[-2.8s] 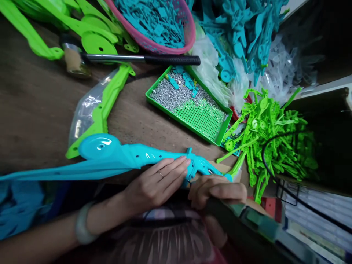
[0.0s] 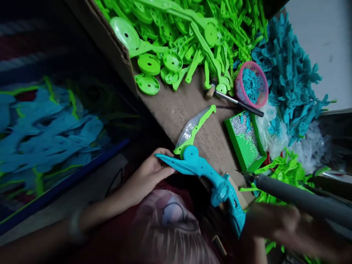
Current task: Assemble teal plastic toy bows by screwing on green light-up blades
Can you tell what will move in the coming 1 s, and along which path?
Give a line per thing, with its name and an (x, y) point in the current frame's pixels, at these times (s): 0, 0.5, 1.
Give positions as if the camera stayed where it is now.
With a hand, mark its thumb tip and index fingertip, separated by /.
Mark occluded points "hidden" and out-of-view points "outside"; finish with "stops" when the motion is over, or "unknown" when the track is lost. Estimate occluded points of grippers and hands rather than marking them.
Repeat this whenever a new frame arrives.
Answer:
teal plastic toy bow: (219, 185) (199, 170) (195, 168)
green and clear blade: (194, 129) (192, 132) (190, 136)
left hand: (175, 166)/(171, 158) (170, 167)/(165, 165) unknown

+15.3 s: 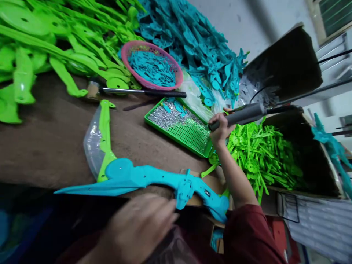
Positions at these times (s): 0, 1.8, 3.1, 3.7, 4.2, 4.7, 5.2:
grey electric screwdriver: (240, 117) hidden (257, 130) (234, 118) (233, 115) (226, 105) (220, 101)
green and clear blade: (100, 141) (121, 142) (135, 148) (135, 148) (135, 148) (135, 148) (147, 147)
small teal battery cover: hidden hidden hidden hidden (179, 138) (195, 163) (215, 194)
left hand: (167, 215)/(179, 203) (196, 201)/(205, 195) (179, 115)/(178, 112) (176, 127)/(180, 129) (177, 136)/(176, 135) unknown

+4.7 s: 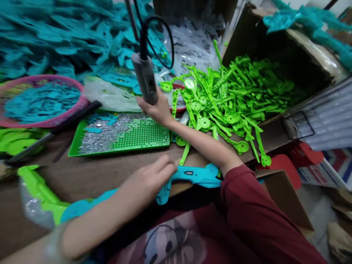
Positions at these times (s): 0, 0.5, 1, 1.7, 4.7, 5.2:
teal plastic toy bow: (165, 183) (151, 182) (152, 182) (151, 182) (160, 182) (166, 186)
grey electric screwdriver: (146, 78) (136, 78) (135, 78) (139, 79) hidden (158, 87)
green and clear blade: (40, 198) (62, 190) (68, 186) (73, 191) hidden (45, 203)
small teal battery cover: (160, 159) (192, 173) (193, 173) (193, 173) hidden hidden

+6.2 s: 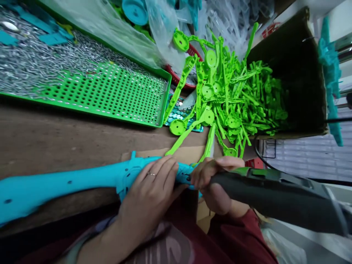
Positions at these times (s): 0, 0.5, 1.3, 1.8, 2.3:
teal plastic toy bow: (127, 176) (127, 176) (129, 177) (128, 177) (133, 178)
grey electric screwdriver: (275, 197) (241, 123) (201, 35) (190, 33) (213, 37)
left hand: (185, 180)/(178, 165) (184, 179)/(178, 166) (186, 183)/(179, 166) (188, 182)/(180, 166) (188, 183)/(194, 175)

